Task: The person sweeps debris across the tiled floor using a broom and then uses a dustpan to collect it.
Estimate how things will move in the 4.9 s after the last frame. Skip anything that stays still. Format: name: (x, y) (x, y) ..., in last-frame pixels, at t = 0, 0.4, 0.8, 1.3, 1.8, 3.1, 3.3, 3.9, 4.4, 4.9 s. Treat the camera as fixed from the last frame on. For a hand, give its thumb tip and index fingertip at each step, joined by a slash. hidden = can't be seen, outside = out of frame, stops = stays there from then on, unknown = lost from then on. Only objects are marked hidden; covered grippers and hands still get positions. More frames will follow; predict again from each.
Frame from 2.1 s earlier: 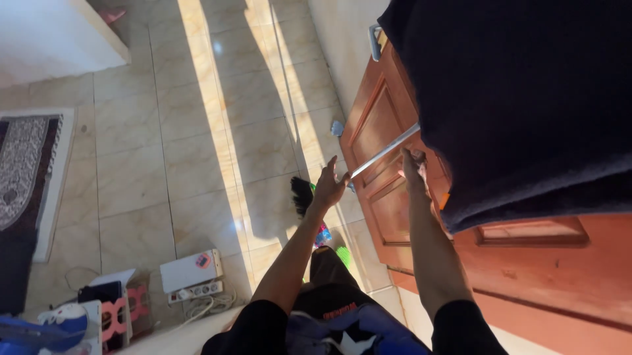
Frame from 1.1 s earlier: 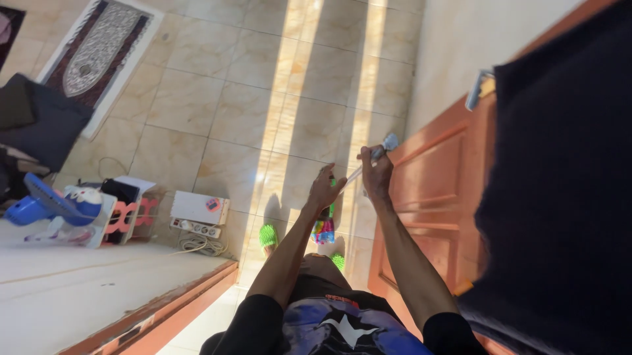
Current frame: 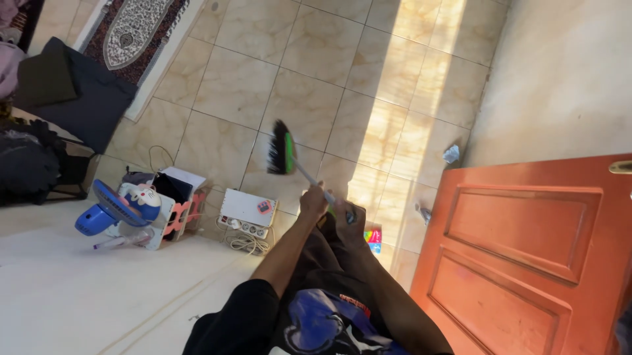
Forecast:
green broom with black bristles: (293, 158) (324, 147) (269, 128) (301, 143) (362, 137) (385, 67) (363, 54) (368, 25) (396, 59) (346, 4)
left hand: (332, 191)/(322, 182) (337, 182)/(333, 173) (303, 167)/(298, 163) (321, 184)/(319, 177) (359, 177)/(358, 173) (377, 125)/(379, 118) (365, 116)/(361, 110) (368, 95)/(362, 88) (362, 92)/(368, 90) (344, 66)/(339, 59)
right hand: (338, 200)/(335, 209) (318, 188)/(322, 201) (303, 175)/(299, 189) (310, 183)/(310, 173) (343, 175)/(342, 163) (378, 89)/(371, 103) (365, 83)/(361, 97) (373, 56)/(366, 68) (342, 39)/(343, 53) (337, 15)/(335, 32)

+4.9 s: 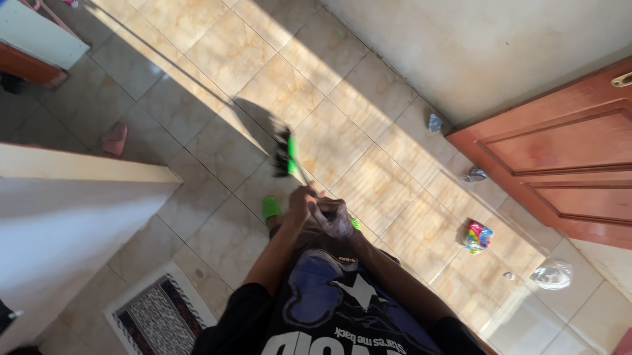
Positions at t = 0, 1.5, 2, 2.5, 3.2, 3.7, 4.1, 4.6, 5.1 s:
green broom with black bristles: (292, 159) (251, 112) (272, 109) (285, 92) (237, 37) outside outside outside outside
left hand: (324, 194)/(313, 188) (293, 163)/(279, 152) (281, 158)/(276, 147) (278, 135)/(280, 123) (260, 101)/(258, 93) (259, 63)/(259, 56) (255, 43)/(258, 42) outside outside
right hand: (311, 204)/(320, 216) (272, 163)/(271, 178) (248, 148)/(257, 164) (236, 123)/(240, 132) (226, 66)/(226, 78) (225, 27)/(226, 42) outside/(213, 8) outside outside

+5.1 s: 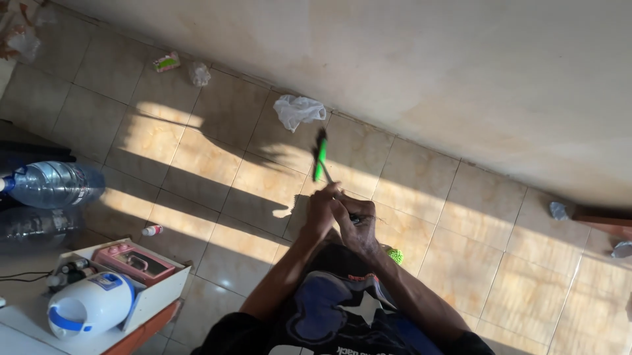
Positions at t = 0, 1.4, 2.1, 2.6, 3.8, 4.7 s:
green broom with black bristles: (321, 162) (362, 141) (307, 130) (383, 133) (301, 70) (344, 96)
left hand: (341, 197)/(341, 184) (340, 184)/(342, 175) (331, 167)/(326, 163) (358, 177)/(356, 168) (300, 130)/(304, 120) (324, 146)/(325, 141)
right hand: (336, 203)/(333, 211) (305, 186)/(307, 190) (324, 181)/(325, 185) (339, 171)/(342, 184) (302, 106)/(299, 122) (303, 116)/(300, 129)

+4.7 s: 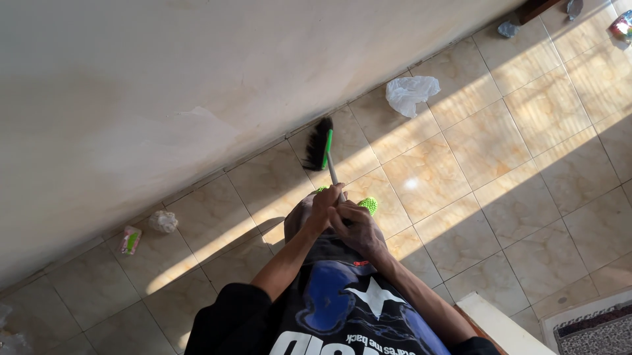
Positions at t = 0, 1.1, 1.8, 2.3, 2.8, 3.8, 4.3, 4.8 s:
green broom with black bristles: (327, 152) (314, 138) (338, 134) (343, 145) (337, 138) (313, 157) (304, 163) (340, 164)
left hand: (347, 194)/(342, 188) (347, 179)/(342, 171) (354, 183)/(352, 171) (359, 192)/(362, 175) (364, 191)/(361, 175) (353, 200)/(348, 183) (353, 200)/(339, 188) (369, 192)/(360, 193)
right hand: (330, 211)/(338, 222) (344, 186)/(348, 203) (349, 191)/(349, 201) (364, 189)/(360, 199) (372, 193)/(368, 202) (362, 200)/(367, 216) (358, 215)/(357, 221) (378, 223)/(372, 216)

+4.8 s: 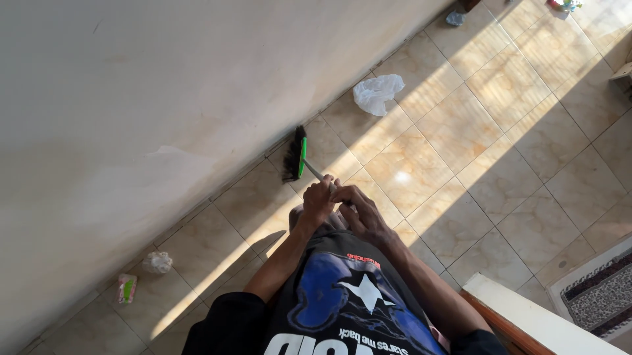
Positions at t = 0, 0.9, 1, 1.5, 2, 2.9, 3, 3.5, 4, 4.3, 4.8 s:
green broom with black bristles: (302, 159) (336, 152) (335, 153) (321, 151) (332, 147) (358, 131) (359, 125) (367, 125) (361, 118) (362, 132) (368, 136)
white plastic bag: (377, 93) (377, 93) (377, 93) (377, 93) (377, 93) (400, 98) (406, 91) stops
left hand: (339, 182)/(331, 185) (361, 180)/(354, 167) (369, 175)/(362, 164) (358, 175)/(350, 173) (365, 177)/(361, 164) (374, 172)/(366, 162) (374, 171)/(368, 160) (380, 175)/(373, 165) (376, 173)/(368, 164) (376, 172)/(368, 164) (375, 177)/(365, 176)
right hand: (344, 206)/(337, 201) (356, 188)/(358, 197) (373, 179)/(370, 192) (372, 180)/(363, 182) (374, 171)/(370, 189) (362, 177)/(361, 188) (370, 179)/(371, 192) (374, 188)/(379, 200) (376, 188)/(375, 197) (364, 179)/(363, 187) (368, 182)/(362, 191)

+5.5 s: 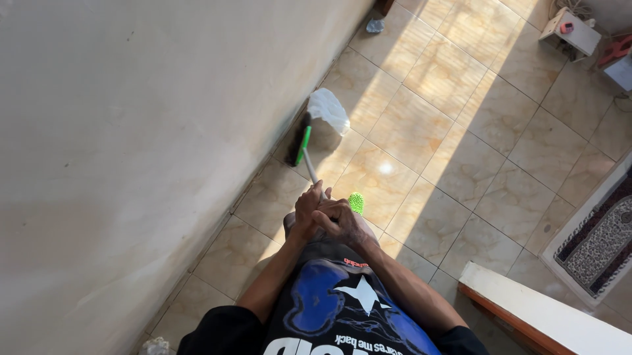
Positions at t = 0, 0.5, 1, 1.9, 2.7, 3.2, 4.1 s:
green broom with black bristles: (304, 148) (319, 153) (352, 146) (353, 158) (285, 208) (277, 213) (287, 198)
white plastic bag: (327, 109) (323, 106) (330, 109) (337, 119) (326, 130) stops
left hand: (331, 191)/(322, 190) (343, 198)/(333, 195) (361, 200)/(348, 185) (369, 205)/(357, 190) (322, 229)/(324, 232) (316, 234)/(308, 223) (317, 223)/(311, 214)
right hand: (316, 215)/(324, 224) (327, 233)/(337, 240) (350, 216)/(354, 217) (366, 243)/(369, 239) (315, 260)/(322, 262) (303, 247)/(310, 254) (298, 247)/(306, 252)

